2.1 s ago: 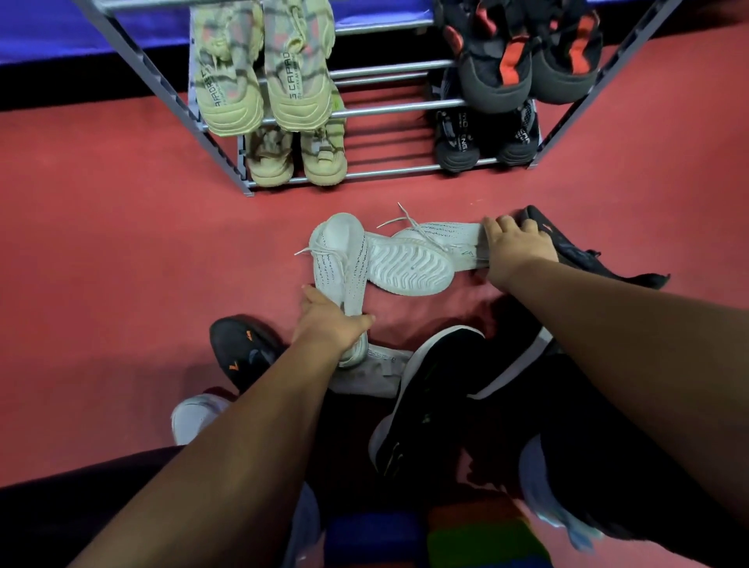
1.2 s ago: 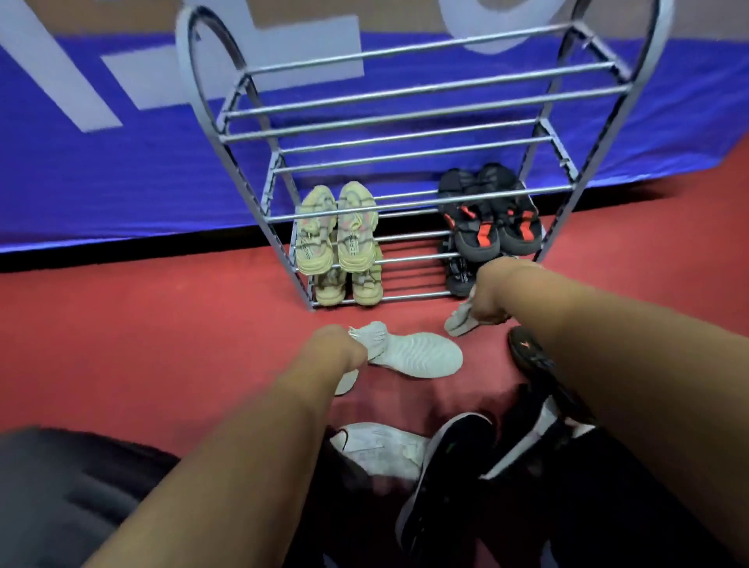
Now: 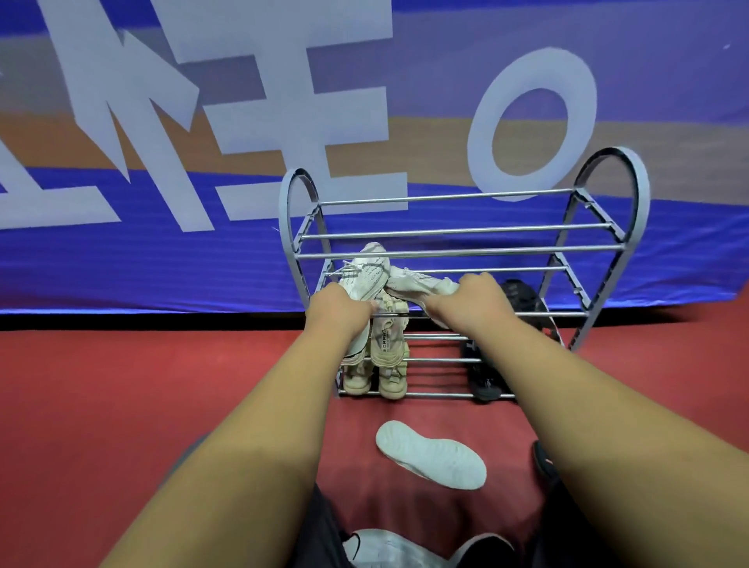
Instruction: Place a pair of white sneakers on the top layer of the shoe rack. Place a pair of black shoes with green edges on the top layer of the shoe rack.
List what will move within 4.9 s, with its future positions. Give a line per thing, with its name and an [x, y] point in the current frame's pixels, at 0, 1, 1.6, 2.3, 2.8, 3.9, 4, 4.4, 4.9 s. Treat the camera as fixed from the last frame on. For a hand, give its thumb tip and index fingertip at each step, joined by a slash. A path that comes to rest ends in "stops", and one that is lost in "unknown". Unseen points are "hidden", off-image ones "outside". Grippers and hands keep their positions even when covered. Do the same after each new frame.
white sneaker with green accents: [363, 285] [352, 272] [341, 273] [343, 272] [340, 275] [337, 293] stops
white sneaker with green accents: [421, 287] [395, 267] [382, 273] [381, 275] [379, 290] stops
black shoe with green stripes: [486, 553] [486, 553] [486, 553] [486, 553] [486, 553] outside outside [449, 560] [440, 533]
black shoe with orange marks: hidden hidden hidden hidden hidden [328, 538] [333, 535] [387, 510] [396, 505]
left hand: [375, 300]/[347, 301] [362, 288]/[332, 282] [360, 302]/[336, 293] [335, 301]/[330, 291] [334, 311]/[327, 314] [341, 551]/[335, 557] [342, 520]/[336, 529] [384, 536]/[383, 521] [423, 518]/[418, 525]
right hand: [430, 300]/[457, 306] [386, 296]/[420, 278] [372, 317]/[398, 286] [367, 314]/[389, 288] [387, 318]/[403, 298] outside outside/[476, 567] [455, 521]/[444, 512] [452, 459]/[462, 464]

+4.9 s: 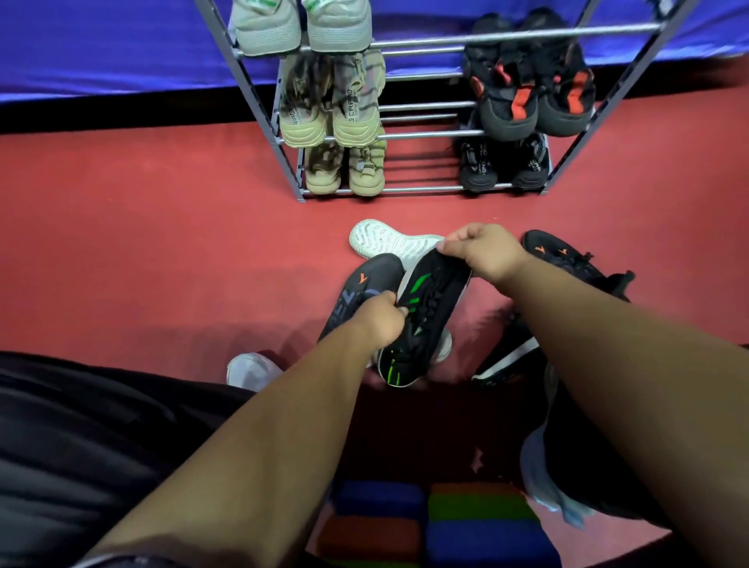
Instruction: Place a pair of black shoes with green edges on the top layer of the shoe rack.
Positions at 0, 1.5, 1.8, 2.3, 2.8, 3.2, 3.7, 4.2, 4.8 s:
black shoe with green stripes: [423, 316] [417, 296] [417, 296] [417, 296] [412, 268] [409, 259] [433, 168] outside outside
black shoe with green stripes: [510, 351] [465, 262] [455, 276] [449, 247] [481, 262] [481, 253] [518, 135] outside outside
left hand: [403, 308]/[397, 315] [480, 227]/[445, 245] [425, 253]/[427, 230] [402, 199]/[402, 225] [428, 331]/[365, 276] [411, 323]/[362, 276] [407, 236]/[382, 226] outside/[375, 10] outside
right hand: [438, 248]/[448, 254] [490, 266]/[482, 287] [484, 286]/[494, 275] [463, 300]/[486, 280] [473, 295]/[520, 284] [474, 290]/[519, 269] [525, 155]/[561, 151] outside outside

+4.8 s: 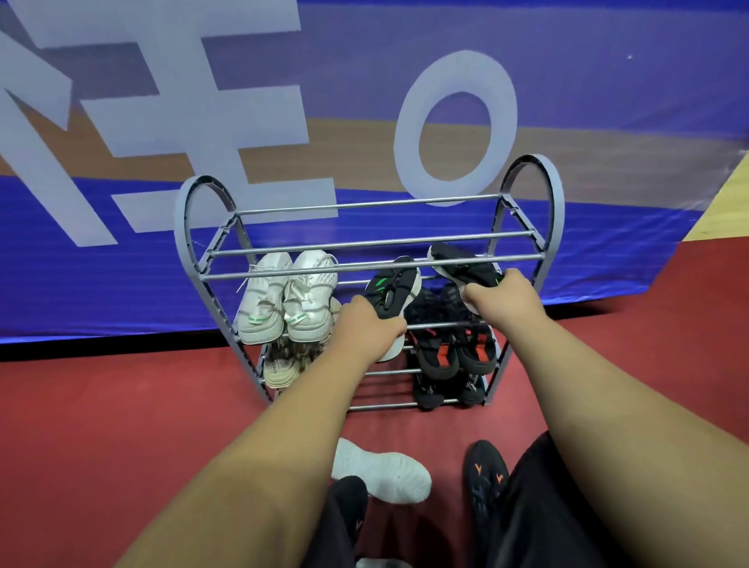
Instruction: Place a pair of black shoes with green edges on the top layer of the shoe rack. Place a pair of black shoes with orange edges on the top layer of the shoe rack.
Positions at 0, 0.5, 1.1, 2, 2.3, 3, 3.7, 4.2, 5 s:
black shoe with green stripes: [391, 299] [408, 267] [415, 272] [427, 276] [435, 283] [449, 300] stops
black shoe with green stripes: [465, 269] [466, 266] [462, 269] [471, 270] [471, 268] [491, 295] stops
black shoe with orange marks: [348, 506] [348, 506] [348, 506] [348, 506] [348, 506] [348, 506] [328, 530] [331, 531] [321, 525]
black shoe with orange marks: [485, 498] [485, 498] [485, 498] [485, 498] [485, 498] [485, 498] [485, 498] [484, 494] [425, 484]
left hand: [406, 323]/[380, 319] [430, 292]/[398, 290] [436, 308]/[391, 282] [456, 311]/[407, 278] [447, 323]/[426, 299] [335, 396]/[324, 410] outside/[292, 523] outside/[298, 517] outside/[307, 543]
right hand: [469, 287]/[496, 286] [464, 285]/[496, 278] [470, 305]/[486, 285] [475, 308]/[499, 293] [483, 307]/[487, 304] [402, 377]/[412, 372] [429, 523]/[449, 501] [470, 552]/[473, 500] [405, 520]/[417, 504]

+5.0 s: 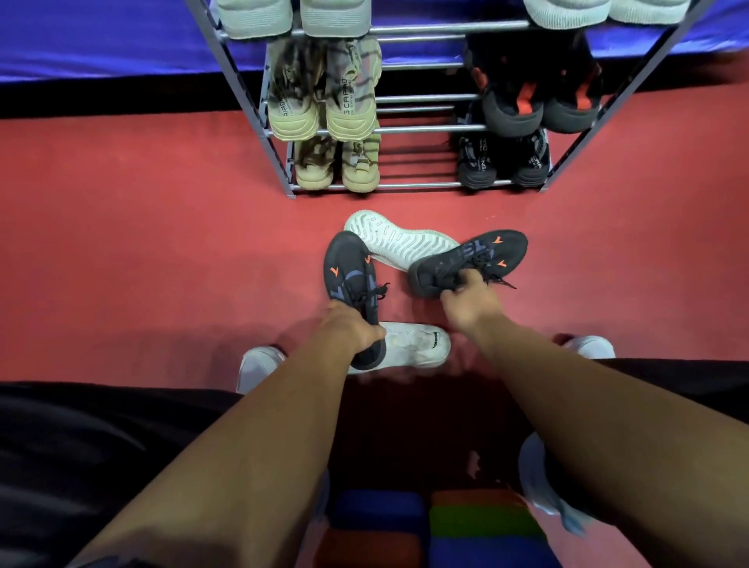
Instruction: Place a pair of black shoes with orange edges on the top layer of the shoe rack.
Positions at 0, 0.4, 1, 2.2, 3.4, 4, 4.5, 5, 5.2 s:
black shoe with orange marks: [355, 293] [353, 292] [350, 283] outside outside outside outside outside outside
black shoe with orange marks: [468, 263] [470, 262] [469, 258] outside outside outside outside outside outside
left hand: [389, 330]/[338, 310] [388, 329]/[348, 313] [397, 328]/[328, 309] outside outside outside outside outside outside
right hand: [445, 293]/[457, 281] [425, 253]/[442, 284] [428, 264]/[453, 279] outside outside outside outside outside outside

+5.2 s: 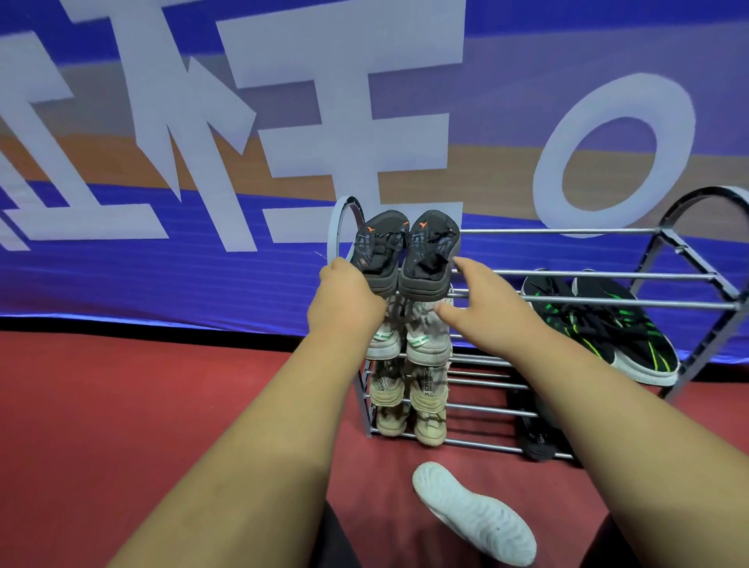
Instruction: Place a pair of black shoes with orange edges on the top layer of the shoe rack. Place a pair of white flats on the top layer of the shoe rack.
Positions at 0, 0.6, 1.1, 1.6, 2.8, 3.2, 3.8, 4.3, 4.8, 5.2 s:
white flat shoe: [474, 513] [474, 513] [468, 510] [460, 521] [451, 538] [449, 530] [447, 514] [451, 514] [471, 484] [592, 378]
white flat shoe: outside outside outside [437, 567] [407, 523] [400, 529] [399, 513] [400, 511] [430, 489] [496, 406]
left hand: [364, 299]/[346, 280] [438, 455]/[419, 461] outside [397, 525]/[387, 500] [377, 511]/[376, 516] outside/[372, 537] outside/[373, 525] outside/[367, 537] [408, 477]/[397, 469] [459, 375]/[429, 364]
right hand: [434, 302]/[446, 261] [475, 423]/[472, 421] [496, 555]/[507, 532] outside/[498, 550] [485, 515]/[482, 525] outside/[472, 555] outside/[469, 539] outside/[479, 532] [469, 485]/[501, 483] [605, 359]/[616, 295]

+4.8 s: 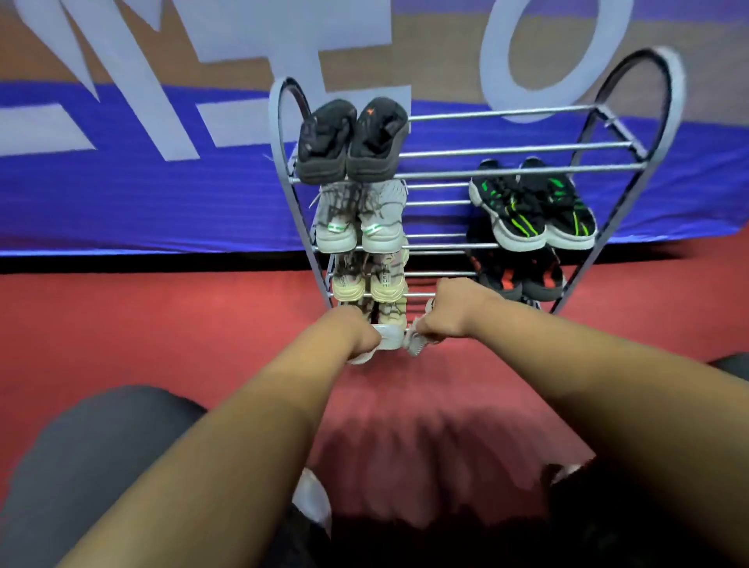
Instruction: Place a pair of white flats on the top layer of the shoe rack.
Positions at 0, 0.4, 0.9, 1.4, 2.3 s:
white flat shoe: [419, 333] [505, 198] [688, 40] [628, 67] [605, 87]
white flat shoe: [384, 338] [404, 215] [514, 64] [515, 77] [530, 109]
left hand: [367, 338]/[358, 336] [392, 208]/[367, 206] [514, 90]/[475, 100] [533, 95]/[494, 99] [535, 146]/[510, 115]
right hand: [417, 334]/[444, 331] [515, 178]/[534, 129] [676, 69]/[737, 40] [606, 93]/[665, 62] [595, 121]/[611, 107]

